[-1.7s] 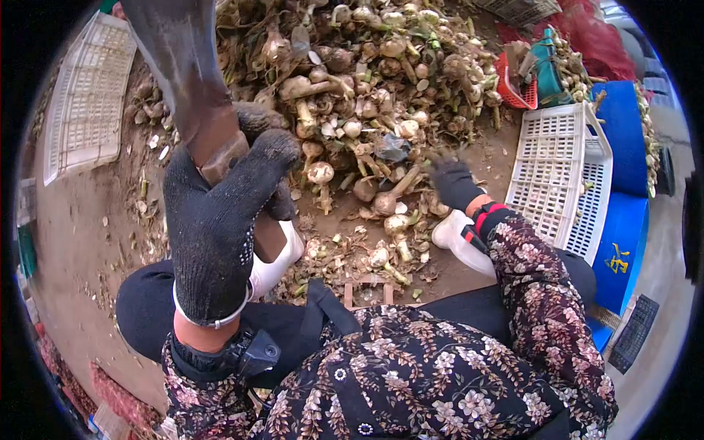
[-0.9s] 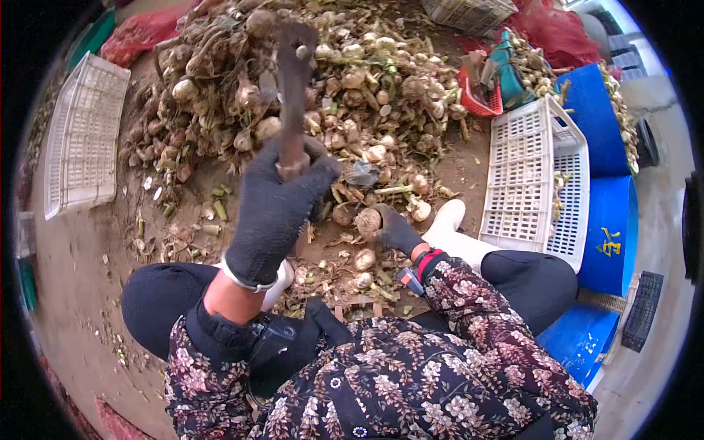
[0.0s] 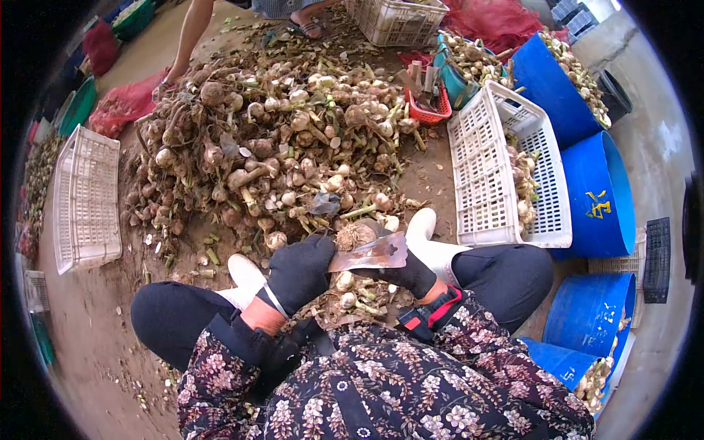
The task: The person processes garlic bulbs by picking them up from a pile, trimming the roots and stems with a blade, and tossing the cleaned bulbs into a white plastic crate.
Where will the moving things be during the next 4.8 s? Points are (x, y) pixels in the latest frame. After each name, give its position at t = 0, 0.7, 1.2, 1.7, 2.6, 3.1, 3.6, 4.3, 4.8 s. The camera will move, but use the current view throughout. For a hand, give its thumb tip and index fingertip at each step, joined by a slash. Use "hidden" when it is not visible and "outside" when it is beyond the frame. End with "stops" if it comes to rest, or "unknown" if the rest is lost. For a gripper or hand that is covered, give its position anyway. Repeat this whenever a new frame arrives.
wide metal knife with wooden handle: (365, 256) (309, 189) (327, 201) (356, 222) (330, 194) (306, 180) (320, 190) (357, 233) (354, 237)
large brown garlic bulb: (354, 238) (395, 184) (367, 165) (384, 196) (522, 164) hidden hidden hidden hidden
brownish garlic bulb with stalk: (382, 201) (382, 201) (382, 201) (382, 201) (382, 201) (380, 201) (375, 181) (347, 217) (347, 216)
left hand: (331, 268)/(326, 255) (326, 218)/(321, 213) (355, 243)/(347, 221) (343, 250)/(341, 233) (332, 234)/(320, 226) (315, 224)/(308, 221) (324, 224)/(315, 219) (320, 248)/(318, 236) (327, 243)/(320, 231)
right hand: (358, 262)/(350, 252) (359, 265)/(361, 212) (359, 253)/(360, 198) (362, 230)/(358, 228) (542, 158)/(531, 153) (372, 202)/(385, 205) (373, 193)/(381, 174) (353, 228)/(347, 214) (344, 247)/(350, 215)

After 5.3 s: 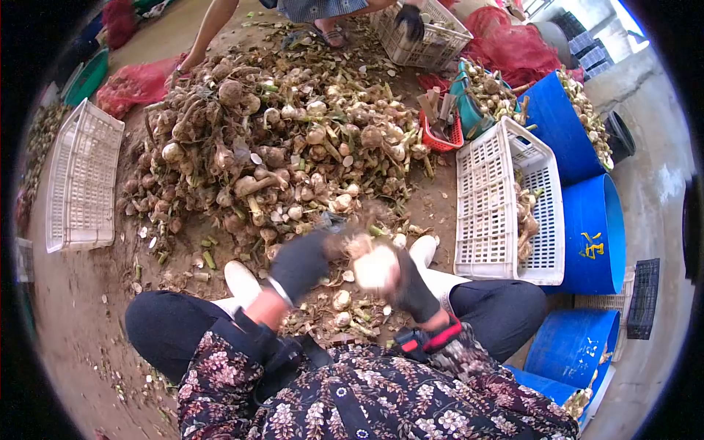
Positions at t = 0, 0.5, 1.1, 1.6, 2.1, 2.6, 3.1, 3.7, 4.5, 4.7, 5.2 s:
wide metal knife with wooden handle: (343, 240) (343, 213) (354, 268) (359, 246) (345, 223) (347, 225) (345, 254) (298, 245) (352, 247) (336, 235) (307, 238)
brownish garlic bulb with stalk: (375, 268) (363, 254) (368, 274) (376, 282) hidden hidden hidden hidden hidden hidden hidden
white garlic bulb with green stalk: (398, 240) (398, 240) (398, 240) (398, 240) (398, 240) (383, 253) (367, 266) (381, 283) (360, 280) (354, 277) (326, 308)
left hand: (317, 261)/(314, 247) (358, 255)/(357, 245) (357, 283)/(354, 260) (337, 272)/(333, 259) (352, 262)/(341, 255) (348, 263)/(333, 248) (346, 272)/(337, 257) (310, 263)/(300, 251) (360, 291)/(350, 256) (349, 279)/(339, 257) (329, 274)/(323, 279)
right hand: (358, 297)/(357, 270) (356, 269)/(360, 235) (365, 251)/(360, 250) (368, 265)/(365, 257) (507, 209)/(500, 204) (383, 254)/(390, 242) (354, 251)/(357, 238) (373, 257)/(374, 250) (390, 218)/(375, 224) (381, 218)/(362, 220) (303, 246)/(288, 242)

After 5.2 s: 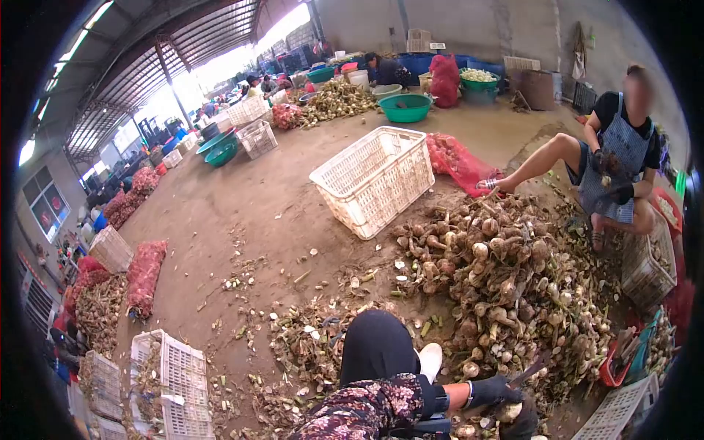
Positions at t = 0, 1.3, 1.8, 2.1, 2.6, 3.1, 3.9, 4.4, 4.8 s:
wide metal knife with wooden handle: (529, 372) (524, 424) (518, 422) (540, 397) (573, 351) (561, 316) (546, 390) (538, 420) (532, 420)
white garlic bulb with green stalk: (508, 411) (527, 410) (532, 412) (531, 435) (579, 425) hidden hidden hidden hidden
pale garlic bulb with stalk: (467, 429) (467, 429) (467, 429) (467, 429) (467, 429) (467, 429) (537, 404) (528, 415) (535, 411)
left hand: (522, 398)/(510, 400) (500, 415)/(507, 409) (502, 412)/(508, 405) (474, 380)/(476, 372) (552, 380)/(551, 374) (554, 345)/(552, 341) (526, 392)/(529, 382) (518, 410)/(524, 402) (515, 406)/(525, 397)
right hand: (521, 374)/(513, 367) (506, 418)/(515, 403) (508, 420)/(515, 411) (507, 431)/(523, 414) (561, 428)/(563, 424) (506, 428)/(511, 420) (521, 407)/(538, 397) (518, 417)/(520, 412) (519, 420)/(530, 408)

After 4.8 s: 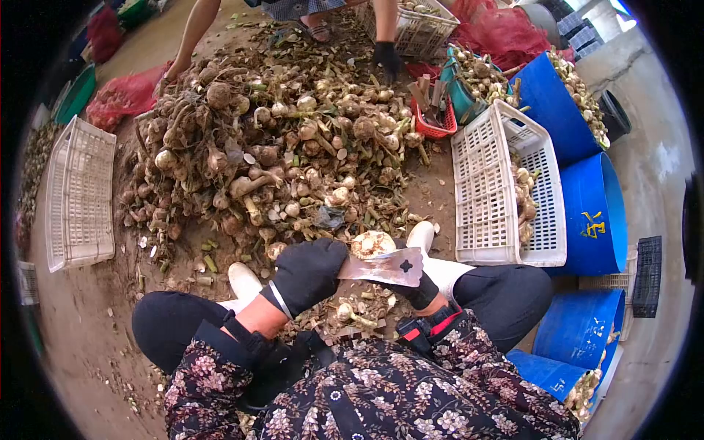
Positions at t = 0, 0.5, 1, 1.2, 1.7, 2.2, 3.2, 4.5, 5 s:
wide metal knife with wooden handle: (377, 267) (354, 217) (394, 256) (378, 245) (345, 192) (373, 241) (341, 222) (349, 232) (378, 263)
pale garlic bulb with stalk: (373, 247) (401, 249) (376, 238) (372, 235) (377, 250) (364, 259) (480, 215) hidden hidden
white garlic bulb with stalk: (344, 311) (344, 311) (344, 311) (344, 311) (344, 311) (344, 311) (344, 311) (369, 224) (372, 246)
left hand: (338, 272)/(337, 256) (336, 244)/(329, 233) (349, 269)/(350, 254) (337, 258)/(336, 242) (353, 235)/(346, 219) (359, 269)/(350, 241) (328, 258)/(320, 251) (332, 257)/(324, 245) (338, 279)/(337, 265)
right hand: (363, 276)/(362, 251) (383, 268)/(383, 238) (374, 247)/(371, 231) (364, 250)/(377, 226) (363, 263)/(372, 228) (351, 255)/(356, 228) (485, 195)/(486, 187) (358, 246)/(360, 217) (362, 269)/(361, 255)

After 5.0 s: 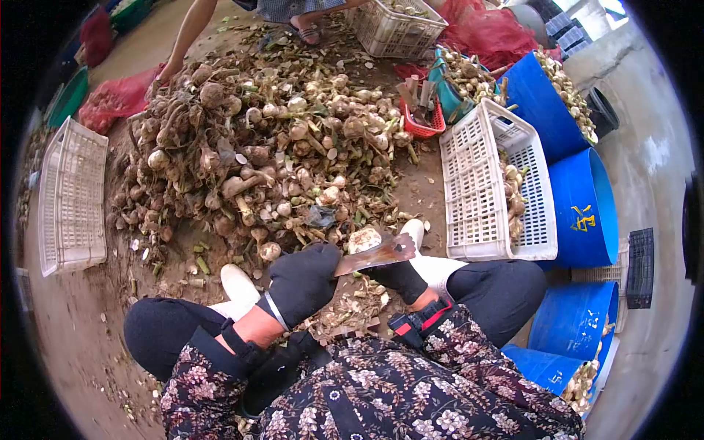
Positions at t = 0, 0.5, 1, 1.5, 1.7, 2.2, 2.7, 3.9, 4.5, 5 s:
wide metal knife with wooden handle: (372, 256) (361, 255) (367, 236) (362, 244) (306, 197) (332, 226) hidden (285, 161) (236, 151) (278, 169)
white garlic bulb with stalk: (364, 242) (360, 240) (379, 238) (373, 232) (396, 235) (363, 250) (378, 251) (541, 185) hidden hidden
crumpled gray scrap: (320, 217) (320, 217) (320, 217) (320, 217) (320, 217) (320, 217) (320, 217) (320, 217) (314, 216) (317, 246)
left hand: (333, 273)/(330, 259) (327, 260)/(325, 251) (333, 251)/(326, 237) (320, 250)/(317, 238) (309, 235)/(305, 220) (347, 261)/(339, 234) (380, 265)/(383, 238) (307, 206)/(301, 201) (269, 185)/(261, 180) (296, 210)/(289, 203)
right hand: (355, 265)/(353, 252) (354, 265)/(357, 250) (365, 245)/(373, 221) (362, 251)/(364, 235) (375, 247)/(378, 226) (362, 250)/(363, 222) (385, 238)/(376, 222) (537, 181)/(524, 174) (323, 205)/(329, 191) (349, 238)/(358, 226)

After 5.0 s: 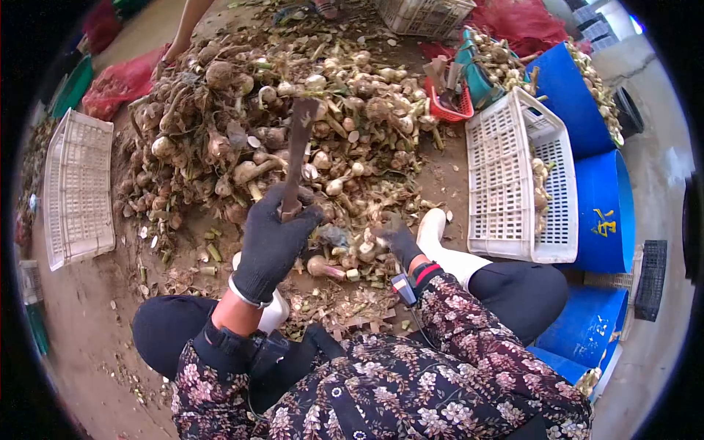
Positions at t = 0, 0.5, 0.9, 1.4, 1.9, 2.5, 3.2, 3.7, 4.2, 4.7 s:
wide metal knife with wooden handle: (296, 163) (383, 227) (327, 202) (365, 204) (350, 209) (400, 262) (302, 191) (296, 148) (298, 164) (367, 245)
cream garlic bulb with dry husk: (374, 236) (379, 245) (431, 236) (370, 249) (368, 258) (391, 235) (410, 250) hidden hidden hidden
small garlic bulb with stalk: hidden hidden hidden hidden hidden hidden hidden hidden (357, 252) (371, 257)
left hand: (316, 211)/(308, 202) (357, 256)/(350, 242) (338, 242)/(326, 233) (377, 258)/(362, 228) (364, 239)/(365, 245) (351, 264)/(349, 255) (303, 216)/(291, 208) (318, 203)/(312, 199) (311, 219)/(306, 216) (354, 263)/(342, 250)
right hand: (369, 228)/(379, 215) (378, 244)/(377, 235) (425, 229)/(416, 209) (385, 225)/(377, 210) (385, 267)/(376, 226) (385, 263)/(381, 230) (396, 284)/(390, 240) (446, 201)/(442, 191) (357, 259)/(363, 239) (366, 253)/(363, 244)

